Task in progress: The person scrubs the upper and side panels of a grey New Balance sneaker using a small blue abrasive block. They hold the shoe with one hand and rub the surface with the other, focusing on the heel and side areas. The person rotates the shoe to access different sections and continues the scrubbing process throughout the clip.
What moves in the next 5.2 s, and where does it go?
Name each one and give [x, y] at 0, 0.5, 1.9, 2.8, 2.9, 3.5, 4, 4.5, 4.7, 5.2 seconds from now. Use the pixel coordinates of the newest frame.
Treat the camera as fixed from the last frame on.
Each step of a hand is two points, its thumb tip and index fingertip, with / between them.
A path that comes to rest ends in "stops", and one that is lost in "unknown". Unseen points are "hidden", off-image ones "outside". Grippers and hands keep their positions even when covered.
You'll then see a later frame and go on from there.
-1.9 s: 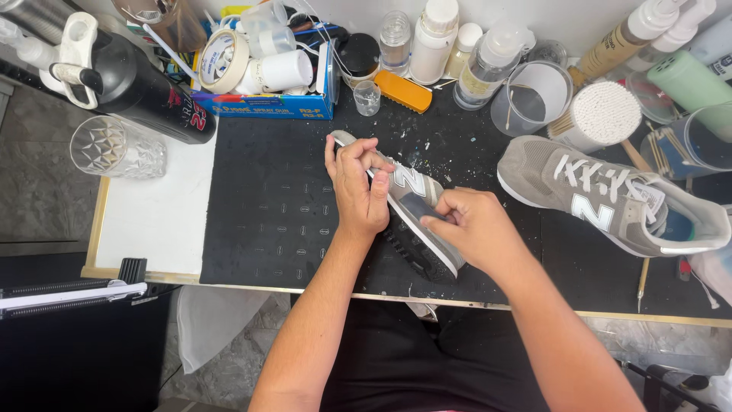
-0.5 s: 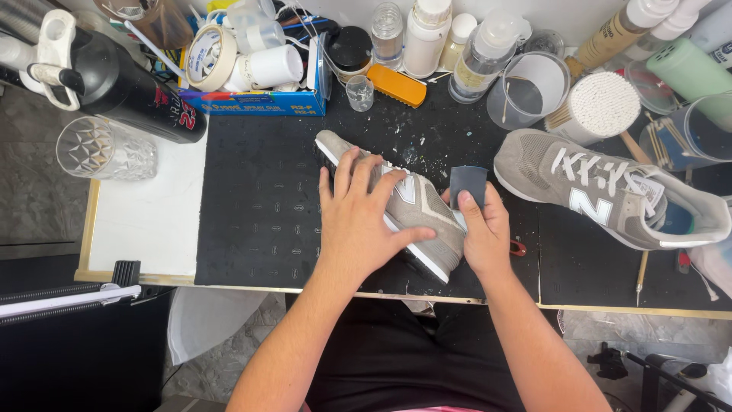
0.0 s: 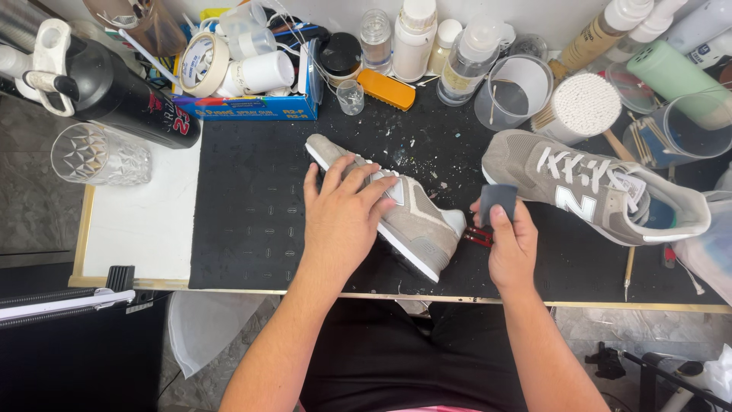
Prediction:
grey New Balance sneaker: [389, 208] [392, 209] [404, 186] stops
small blue abrasive block: [498, 203] [486, 227] [428, 213] [432, 223] [429, 218] [420, 196] [443, 234] [435, 230] [433, 226] [421, 221]
left hand: [396, 208]/[392, 179] [408, 212]/[403, 176] [419, 265]/[376, 185] [411, 248]/[383, 185] [411, 247]/[383, 186] [411, 248]/[385, 187] [409, 245]/[382, 184] stops
right hand: [496, 209]/[483, 200] [490, 232]/[484, 235] [426, 231]/[419, 219] [423, 231]/[420, 220] [420, 226]/[418, 216] [418, 210]/[415, 201] [435, 253]/[437, 227] [427, 241]/[430, 221] [424, 239]/[427, 223] [420, 237]/[425, 226]

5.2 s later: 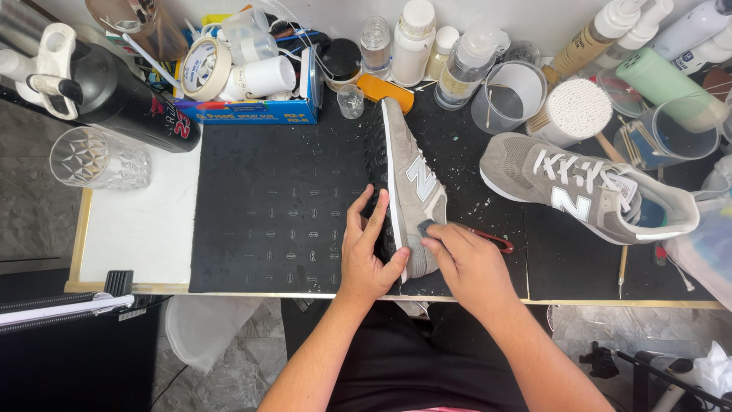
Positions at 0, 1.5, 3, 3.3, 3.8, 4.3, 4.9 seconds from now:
small blue abrasive block: [427, 228] [427, 211] [412, 201] [416, 208] [414, 218] [419, 211] [420, 222]
right hand: [426, 243]/[431, 232] [428, 222]/[429, 213] [426, 219]/[412, 206] [436, 227]/[419, 215] [435, 241]/[412, 225] [435, 238]/[416, 219] [430, 248]/[412, 232]

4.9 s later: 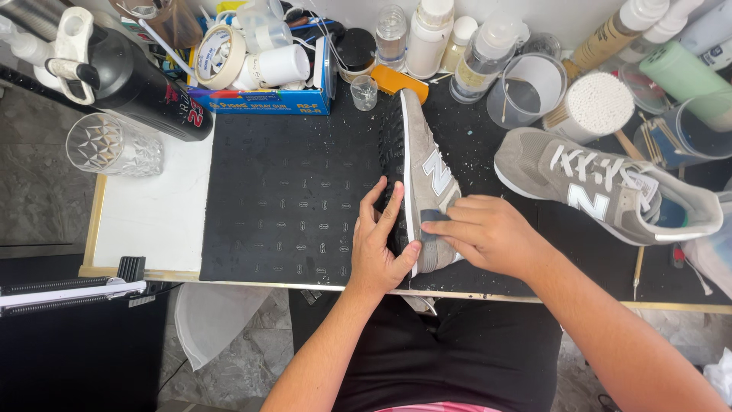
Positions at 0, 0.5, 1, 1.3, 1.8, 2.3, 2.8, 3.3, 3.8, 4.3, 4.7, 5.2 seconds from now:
small blue abrasive block: [433, 216] [469, 200] [453, 203] [446, 193] [436, 195] [434, 201] [445, 207] [477, 243] [478, 252] [478, 251] [442, 205] [444, 210]
left hand: [424, 244]/[400, 184] [424, 243]/[400, 184] [424, 243]/[400, 182] [425, 244]/[400, 182] [425, 245]/[400, 182] [424, 245]/[401, 182] [424, 245]/[401, 184] [424, 243]/[399, 180] [440, 228]/[394, 176] [426, 192]/[392, 146] [435, 146]/[446, 119] [427, 132]/[439, 123]
right hand: [443, 243]/[425, 226] [462, 216]/[459, 205] [454, 230]/[437, 211] [449, 225]/[431, 205] [451, 231]/[425, 210] [455, 231]/[426, 221] [456, 236]/[430, 224] [479, 268]/[470, 251] [470, 254]/[473, 230] [469, 253]/[480, 228] [432, 201]/[433, 185] [430, 201]/[437, 192]

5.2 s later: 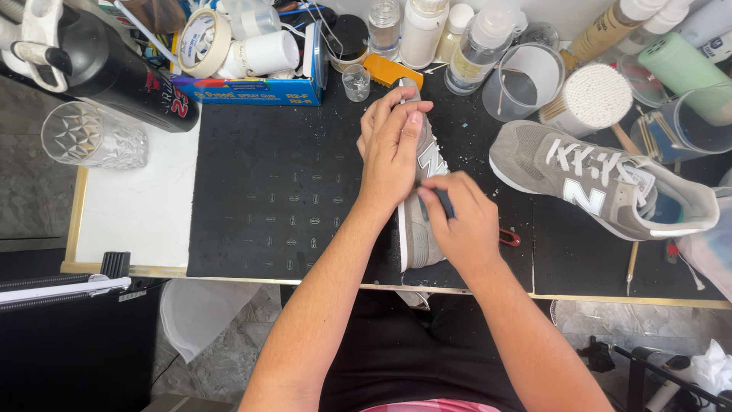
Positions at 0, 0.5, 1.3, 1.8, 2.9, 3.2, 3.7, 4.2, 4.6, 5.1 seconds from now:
grey New Balance sneaker: [417, 179] [431, 175] [437, 174] [432, 171] [440, 179] stops
small blue abrasive block: [437, 201] [461, 194] [450, 202] [451, 196] [453, 192] [455, 192] [453, 208] [452, 193] [457, 202] [459, 206]
left hand: [418, 121]/[431, 111] [433, 105]/[448, 114] [444, 103]/[452, 115] [445, 100]/[433, 72] [454, 106]/[435, 78] stops
right hand: [422, 192]/[429, 183] [444, 198]/[452, 182] [436, 205]/[445, 188] [436, 199]/[449, 188] [439, 198]/[450, 188] [438, 199]/[447, 190] [439, 217]/[448, 209] [437, 201]/[447, 192] [440, 211]/[450, 203] [443, 215]/[452, 207]

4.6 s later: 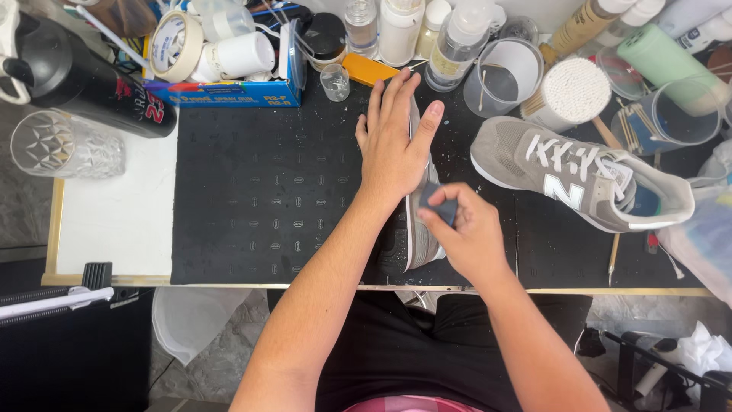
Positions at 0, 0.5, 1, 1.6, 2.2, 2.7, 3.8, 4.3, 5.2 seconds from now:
grey New Balance sneaker: [419, 179] [418, 180] [412, 180] [430, 196] [465, 193] stops
small blue abrasive block: [439, 205] [442, 209] [435, 181] [471, 204] [485, 209] [481, 210] [476, 218] [471, 218] [480, 215]
left hand: [439, 111]/[413, 79] [437, 112]/[411, 79] [437, 115]/[411, 82] [425, 129]/[416, 94] [450, 286]/[426, 229] [448, 274]/[418, 224] [449, 299]/[419, 252] [440, 302]/[407, 234] [432, 230]/[426, 188]
right hand: [423, 214]/[432, 206] [427, 218]/[435, 210] [419, 195]/[435, 195] [452, 203]/[465, 204] [473, 212]/[481, 210] [468, 213]/[475, 210] [466, 220]/[474, 217] [458, 220]/[467, 219] [468, 217]/[477, 214]

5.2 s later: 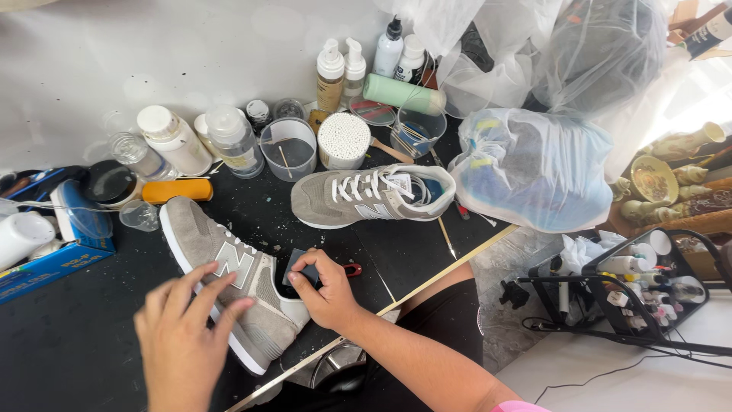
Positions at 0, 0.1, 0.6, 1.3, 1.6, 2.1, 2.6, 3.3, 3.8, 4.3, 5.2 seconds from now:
grey New Balance sneaker: [232, 280] [232, 280] [212, 321] [160, 351] [154, 347] [180, 341] [178, 345] [177, 344] [166, 348] stops
small blue abrasive block: [301, 269] [302, 269] [316, 255] [270, 255] [262, 258] [260, 257] [258, 257] [245, 264] [267, 264] [276, 278] hidden
left hand: [258, 307]/[233, 275] [262, 310]/[250, 268] [270, 320]/[241, 275] [203, 290]/[197, 297] [211, 267]/[205, 269] [235, 250]/[236, 260] [240, 254]/[246, 262] [238, 253]/[244, 261] [236, 258]/[238, 271] [234, 259]/[236, 276] [231, 254]/[238, 267]
right hand: [292, 275]/[298, 269] [292, 276]/[297, 270] [308, 262]/[319, 236] [280, 262]/[279, 255] [271, 266]/[268, 258] [267, 261]/[259, 250] [264, 275]/[254, 261] [253, 281]/[243, 277] [264, 256]/[263, 251] [256, 272]/[262, 271] [252, 268]/[257, 267]

